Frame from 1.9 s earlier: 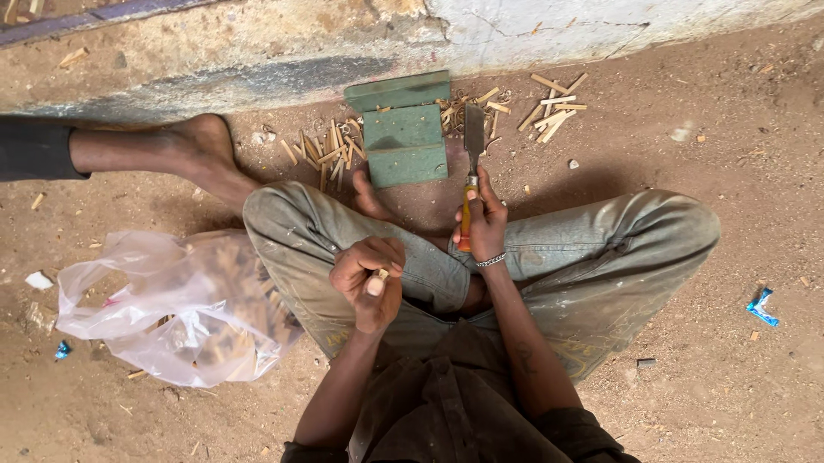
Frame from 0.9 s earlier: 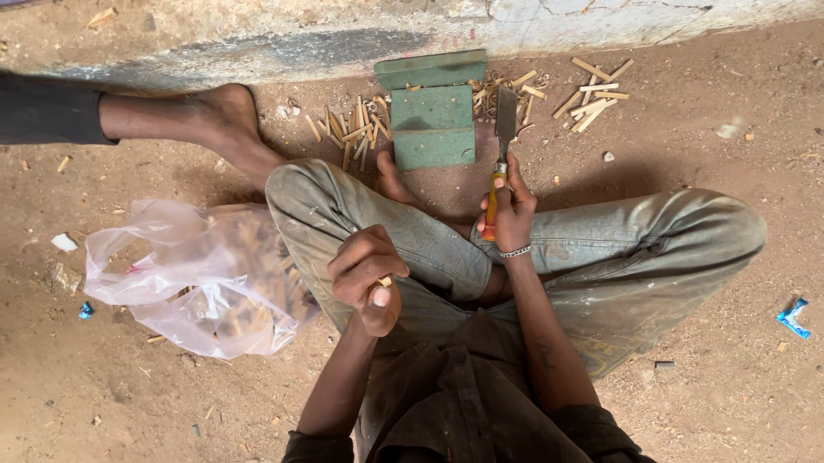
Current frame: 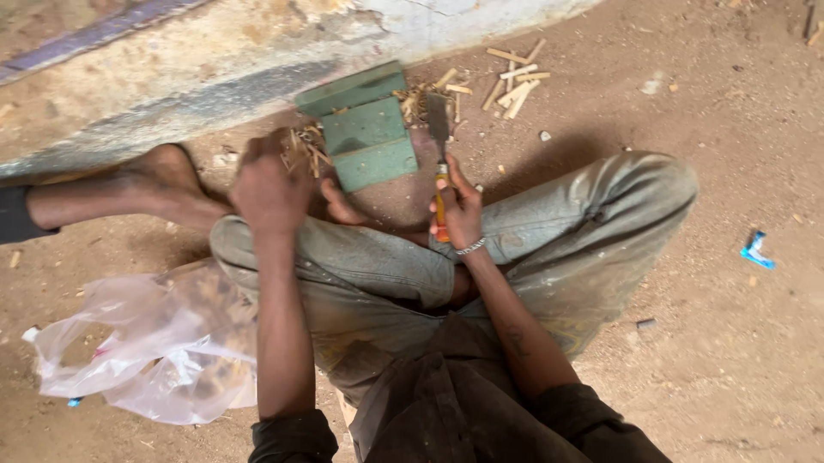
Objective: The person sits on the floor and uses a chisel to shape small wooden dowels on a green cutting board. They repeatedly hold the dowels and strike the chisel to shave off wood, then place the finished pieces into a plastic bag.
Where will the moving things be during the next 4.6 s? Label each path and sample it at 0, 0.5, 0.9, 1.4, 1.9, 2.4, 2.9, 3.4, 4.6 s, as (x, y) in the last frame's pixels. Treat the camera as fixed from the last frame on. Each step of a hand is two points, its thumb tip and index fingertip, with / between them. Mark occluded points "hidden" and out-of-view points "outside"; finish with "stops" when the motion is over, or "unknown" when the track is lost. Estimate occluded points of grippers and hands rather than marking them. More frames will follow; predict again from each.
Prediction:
chisel with yellow-orange handle: (440, 168) (424, 169) (419, 163) (434, 170) (411, 184) (417, 180) (406, 140) (440, 137) (424, 171)
small wooden dowel: hidden hidden (499, 102) (368, 105) (356, 105) (356, 105) (356, 105) (369, 107) (392, 101)
left hand: (303, 150)/(286, 130) (492, 115)/(503, 92) (489, 114)/(490, 97) (371, 116)/(364, 112) (382, 183)/(388, 140) (391, 181)/(399, 135) (395, 141)/(389, 89) (378, 95)/(381, 89) (423, 163)/(412, 146)
right hand: (439, 181)/(446, 153) (419, 196)/(434, 167) (414, 202)/(418, 187) (433, 188)/(439, 157) (411, 203)/(411, 166) (415, 198)/(409, 169) (398, 158)/(386, 119) (444, 141)/(448, 110) (431, 193)/(423, 165)

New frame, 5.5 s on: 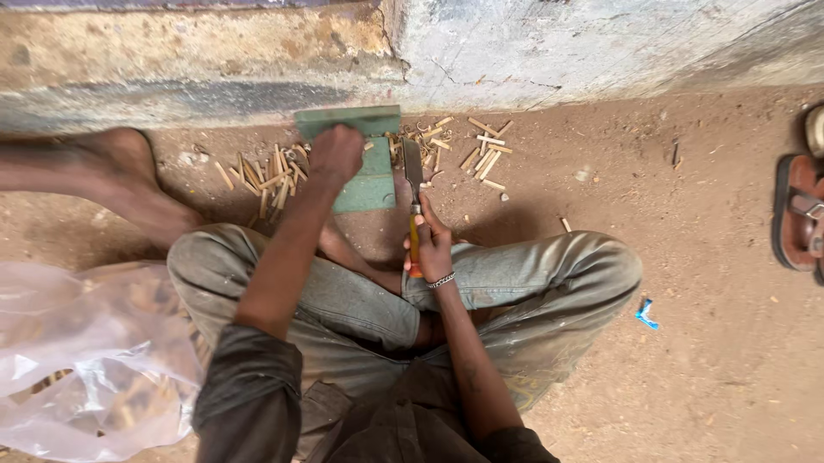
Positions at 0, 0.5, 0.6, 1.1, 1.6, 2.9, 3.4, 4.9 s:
chisel with yellow-orange handle: (416, 207) (386, 213) (380, 212) (376, 205) (393, 200) (347, 224) (398, 219) (379, 197)
small wooden dowel: hidden hidden hidden hidden hidden (453, 160) (335, 147) hidden
left hand: (347, 153)/(350, 149) (357, 141)/(355, 149) (348, 140)/(347, 144) (382, 189)/(368, 169) (361, 173)/(364, 147) (448, 163)/(451, 155) (338, 157)/(332, 150) (374, 172)/(368, 167)
right hand: (417, 219)/(420, 194) (386, 228)/(391, 199) (381, 228)/(382, 199) (379, 226)/(380, 199) (397, 208)/(402, 181) (339, 231)/(346, 198) (400, 231)/(407, 204) (380, 210)/(378, 182)

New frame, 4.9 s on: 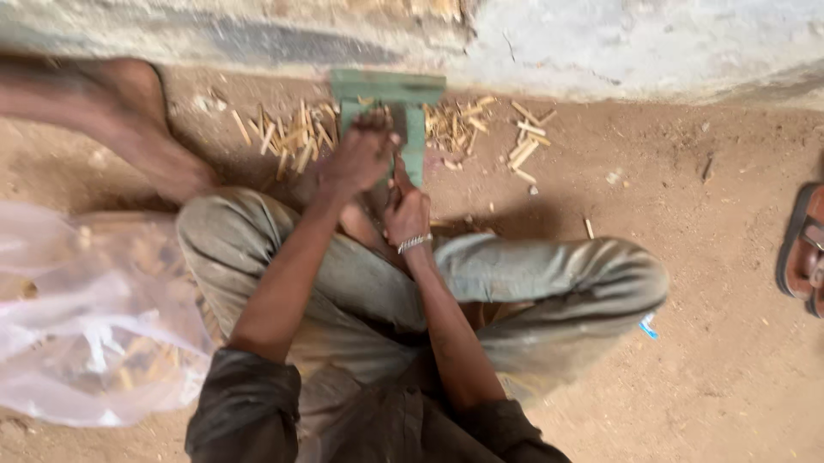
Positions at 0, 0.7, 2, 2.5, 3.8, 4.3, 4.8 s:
chisel with yellow-orange handle: (397, 170) (396, 192) (413, 188) (393, 195) (409, 186) (394, 185) (411, 174)
left hand: (395, 143)/(387, 136) (386, 188)/(385, 151) (366, 109)/(358, 103) (382, 160)/(383, 143) (369, 142)/(375, 119) (396, 168)/(380, 140) (363, 129)/(367, 102)
right hand: (397, 184)/(399, 154) (398, 212)/(399, 180) (412, 204)/(417, 175) (397, 214)/(397, 183) (409, 204)/(410, 176) (397, 198)/(399, 173) (410, 184)/(415, 155)

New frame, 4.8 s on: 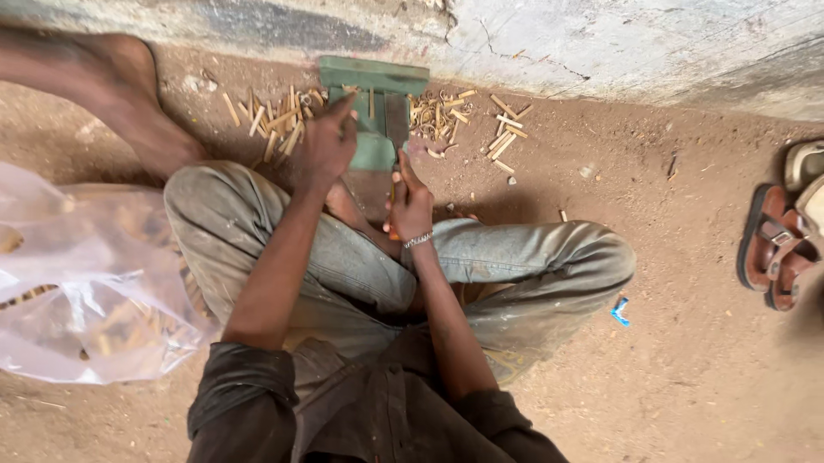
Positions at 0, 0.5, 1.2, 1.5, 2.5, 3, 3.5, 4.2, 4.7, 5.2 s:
chisel with yellow-orange handle: (397, 166) (378, 168) (412, 185) (388, 175) (353, 177) (398, 179) (378, 190) (387, 186) (404, 163) (405, 177)
small wooden dowel: (371, 103) (371, 103) (368, 94) (314, 103) hidden hidden hidden hidden hidden hidden
small wooden dowel: hidden hidden hidden hidden (491, 168) (357, 103) (376, 104) stops
left hand: (350, 121)/(355, 96) (383, 140)/(372, 118) (362, 99)/(363, 94) (302, 113)/(302, 99) (480, 175)/(490, 164) (369, 102)/(359, 94) (368, 153)/(364, 135) (391, 163)/(373, 138) (371, 112)/(373, 99) (366, 107)/(359, 104)
right hand: (395, 175)/(400, 148) (379, 179)/(378, 156) (411, 193)/(419, 167) (384, 190)/(391, 162) (348, 191)/(355, 164) (390, 199)/(407, 171) (379, 221)/(388, 191) (387, 214)/(396, 187) (407, 179)/(415, 158) (403, 200)/(413, 175)

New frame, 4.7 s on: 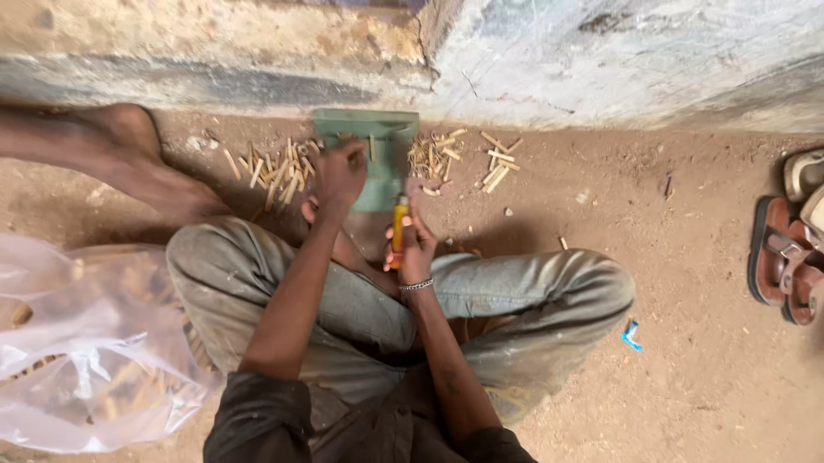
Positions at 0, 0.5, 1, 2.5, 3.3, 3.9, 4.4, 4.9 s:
chisel with yellow-orange handle: (402, 201) (403, 214) (392, 228) (411, 205) (359, 215) (363, 211) (400, 214) (375, 224)
left hand: (366, 154)/(368, 141) (362, 148)/(355, 146) (363, 207)/(373, 183) (357, 160)/(372, 151) (459, 145)/(472, 146) (474, 159)/(483, 156) (356, 157)/(350, 156) (377, 196)/(369, 171)
right hand: (406, 216)/(412, 194) (403, 236)/(411, 211) (394, 252)/(399, 225) (420, 227)/(422, 204) (356, 241)/(346, 220) (360, 232)/(352, 213) (397, 233)/(409, 209) (377, 248)/(385, 220)

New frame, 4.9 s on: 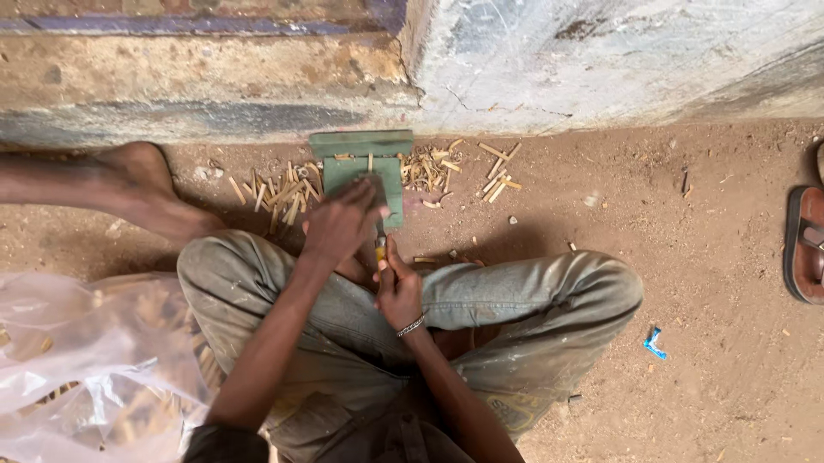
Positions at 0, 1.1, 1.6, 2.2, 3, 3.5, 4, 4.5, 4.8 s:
chisel with yellow-orange handle: (380, 238) (399, 228) (385, 241) (383, 222) (377, 200) (412, 208) (399, 212) stops
small wooden dowel: (369, 162) (369, 162) (369, 162) (369, 162) (370, 158) (370, 156) (361, 176) (310, 168) (304, 180)
left hand: (381, 210)/(371, 187) (382, 219)/(376, 184) (390, 242)/(382, 207) (400, 211)/(382, 172) (404, 173)/(395, 150) (378, 155)/(373, 149) (362, 177)/(366, 164) (312, 181)/(297, 142) (304, 186)/(292, 153)
right hand: (383, 262)/(390, 234) (400, 253)/(408, 226) (389, 267)/(394, 243) (386, 237)/(379, 243) (374, 192)/(375, 184) (415, 220)/(420, 195) (399, 227)/(406, 200) (395, 227)/(402, 201) (394, 227)/(399, 202)

